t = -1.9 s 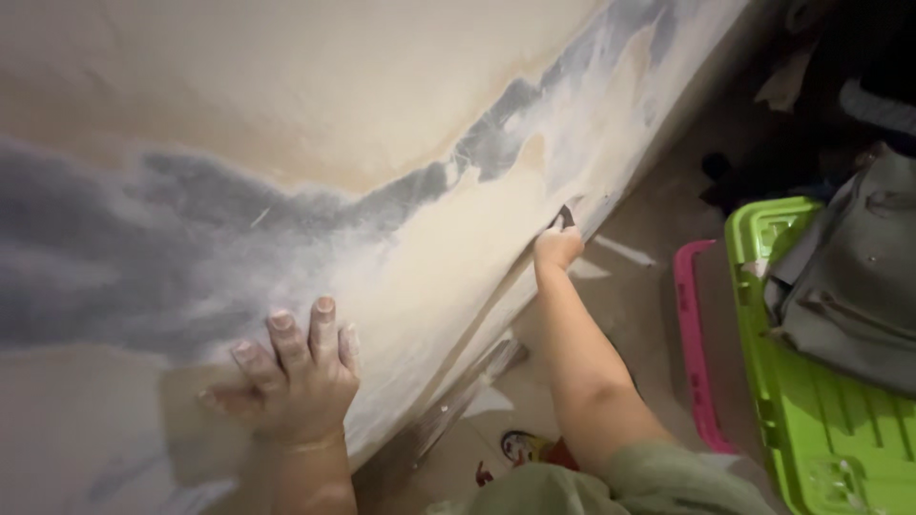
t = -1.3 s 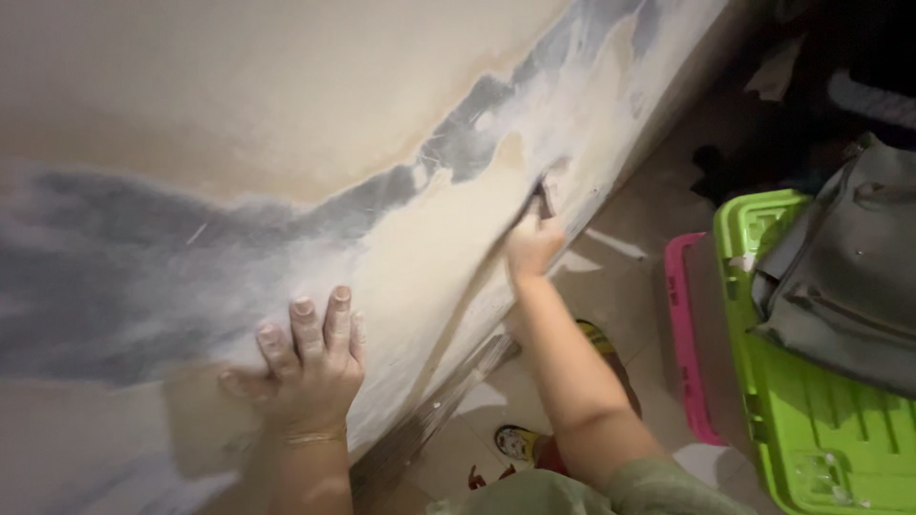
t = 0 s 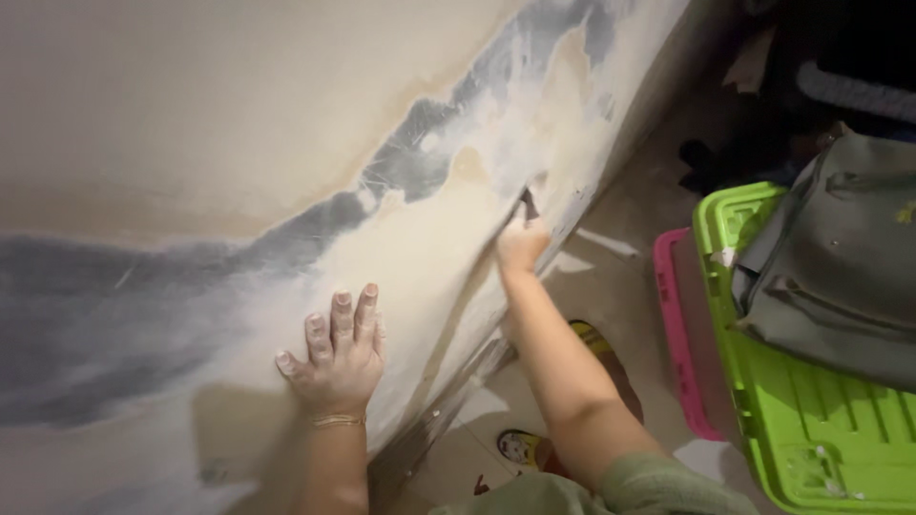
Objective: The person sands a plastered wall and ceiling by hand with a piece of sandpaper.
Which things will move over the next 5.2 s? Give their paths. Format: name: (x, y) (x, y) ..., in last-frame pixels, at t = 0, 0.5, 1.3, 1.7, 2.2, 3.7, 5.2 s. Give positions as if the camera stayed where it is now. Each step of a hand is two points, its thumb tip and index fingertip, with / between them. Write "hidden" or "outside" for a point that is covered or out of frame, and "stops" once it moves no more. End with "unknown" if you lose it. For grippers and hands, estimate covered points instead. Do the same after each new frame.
maroon sandpaper piece: (531, 195) (528, 193) (546, 210) (548, 200) (550, 203) (509, 176) (495, 194)
right hand: (520, 207)/(520, 191) (518, 209)/(519, 193) (537, 207)/(538, 195) (539, 198)/(537, 183) (543, 199)/(542, 185) (502, 209)/(503, 190) (493, 226)/(495, 203)

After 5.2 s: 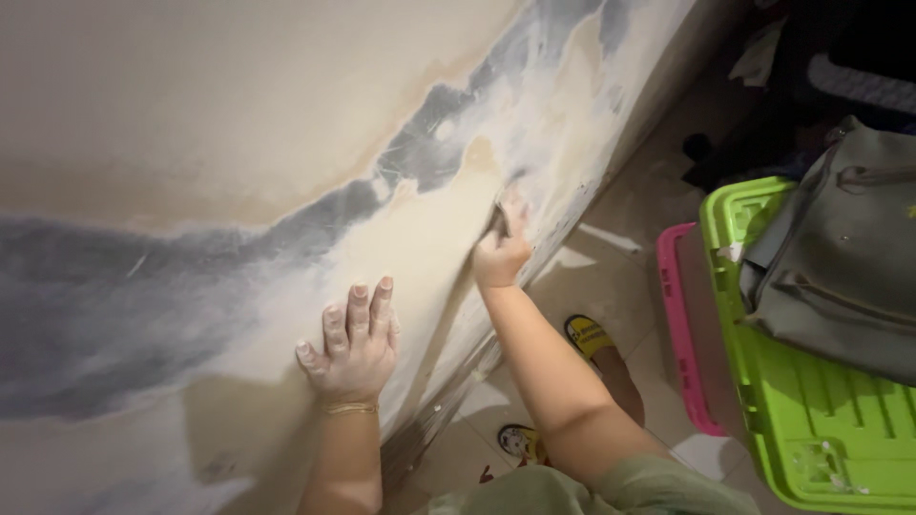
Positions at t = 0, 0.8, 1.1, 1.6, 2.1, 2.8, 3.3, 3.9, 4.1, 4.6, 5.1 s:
maroon sandpaper piece: (508, 192) (527, 161) (539, 209) (540, 189) (524, 182) (536, 209) (538, 205) (534, 183) (527, 198) (544, 202) (546, 193)
right hand: (505, 224)/(508, 201) (520, 197)/(522, 178) (530, 205)/(531, 191) (529, 195)/(530, 179) (516, 204)/(517, 187) (528, 204)/(530, 190) (528, 204)/(529, 188) (523, 193)/(525, 175) (524, 204)/(524, 189) (534, 203)/(533, 190) (536, 194)/(536, 181)

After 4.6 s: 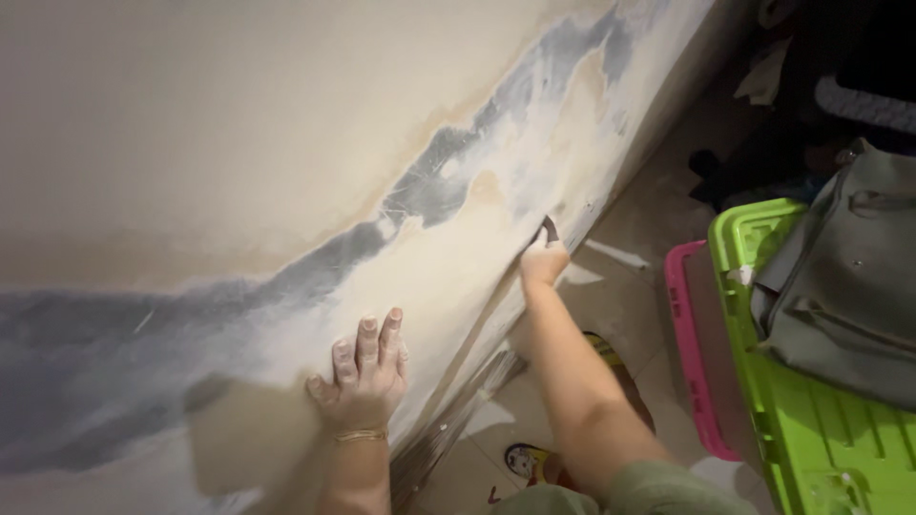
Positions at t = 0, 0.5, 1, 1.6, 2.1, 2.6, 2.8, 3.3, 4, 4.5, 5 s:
maroon sandpaper piece: (551, 225) (553, 216) (555, 223) (539, 214) (522, 206) (520, 227) (548, 264) (505, 306) (474, 321) (557, 208) (535, 144)
left hand: (394, 337)/(393, 307) (394, 334)/(392, 304) (398, 336)/(396, 306) (400, 337)/(398, 306) (398, 337)/(396, 307) (395, 343)/(393, 313) (391, 347)/(390, 318) (441, 379)/(425, 345) (451, 340)/(457, 332) (404, 347)/(362, 317) (385, 306)/(356, 279)
right hand: (542, 225)/(541, 213) (543, 217)/(543, 205) (546, 222)/(546, 210) (531, 228)/(533, 210) (521, 238)/(522, 219) (516, 249)/(517, 233) (536, 266)/(537, 260) (529, 300)/(516, 285) (505, 321)/(490, 316) (564, 205)/(554, 190) (517, 155)/(518, 130)

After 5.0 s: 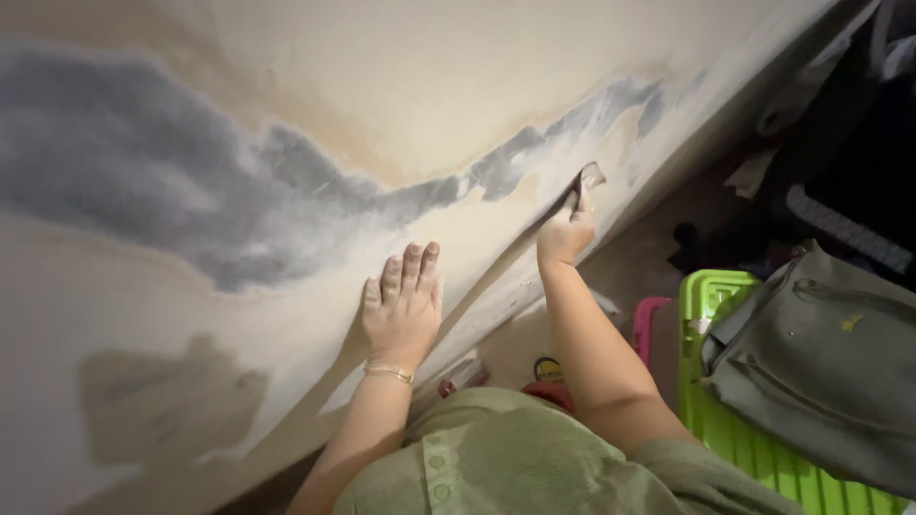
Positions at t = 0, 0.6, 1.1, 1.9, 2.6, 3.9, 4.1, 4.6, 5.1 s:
maroon sandpaper piece: (587, 182) (579, 180) (585, 188) (564, 230) (565, 235) (501, 247) (527, 263) (482, 276) (473, 257)
left hand: (437, 275)/(432, 242) (435, 272)/(437, 244) (438, 280)/(439, 244) (440, 283)/(443, 243) (439, 279)/(443, 243) (408, 300)/(399, 259) (366, 319)/(352, 281) (329, 337)/(324, 308) (324, 341)/(323, 315)
right hand: (571, 186)/(577, 168) (560, 203)/(569, 185) (568, 207)/(579, 190) (549, 242)/(558, 228) (552, 243)/(561, 228) (498, 272)/(497, 251) (515, 270)/(522, 254) (468, 287)/(475, 271) (456, 275)/(464, 261)

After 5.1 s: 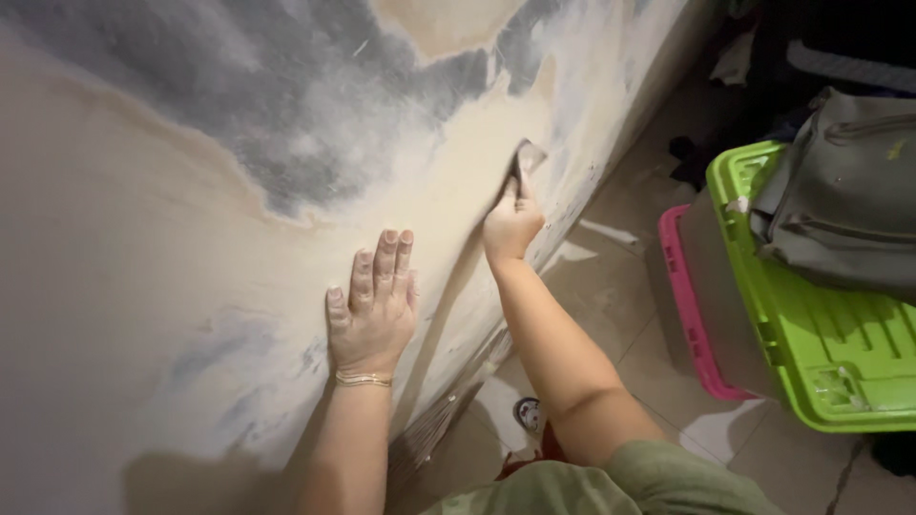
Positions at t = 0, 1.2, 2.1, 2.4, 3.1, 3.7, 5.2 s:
maroon sandpaper piece: (527, 159) (560, 158) (566, 157) (556, 90) (579, 153) (590, 101) (595, 94)
left hand: (407, 269)/(406, 229) (411, 267)/(404, 225) (415, 258)/(408, 217) (420, 254)/(417, 212) (464, 210)/(465, 160) stops
right hand: (513, 184)/(517, 166) (551, 168)/(553, 160) (556, 168)/(557, 153) (551, 132)/(552, 108) (574, 151)/(572, 144) (575, 129)/(579, 112) (585, 113)/(589, 98)

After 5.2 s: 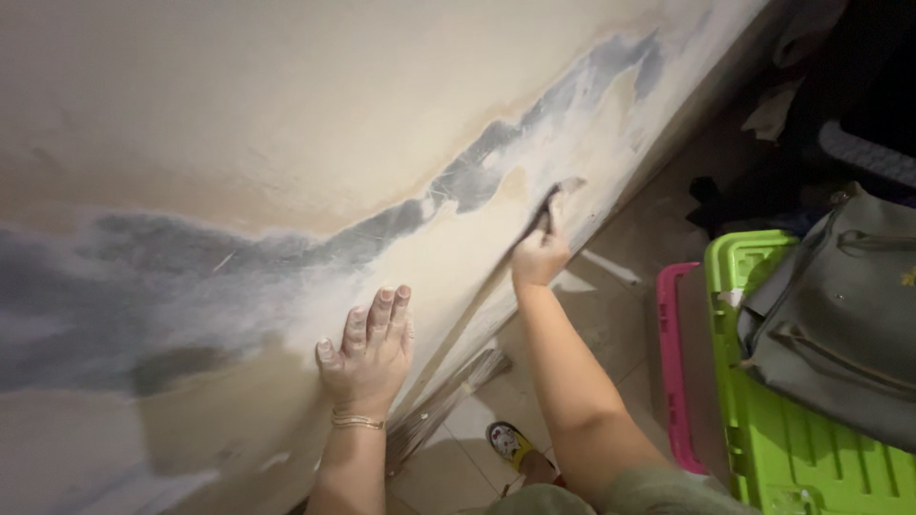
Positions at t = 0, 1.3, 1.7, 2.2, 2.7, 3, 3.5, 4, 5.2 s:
maroon sandpaper piece: (561, 196) (546, 189) (555, 187) (547, 200) (533, 198) (552, 219) (548, 214) (572, 195) (539, 228)
right hand: (548, 214)/(555, 198) (536, 219)/(542, 199) (541, 217)/(550, 195) (534, 226)/(541, 206) (528, 224)/(530, 205) (539, 230)/(545, 216) (535, 228)/(539, 216) (557, 209)/(560, 202) (530, 236)/(539, 221)

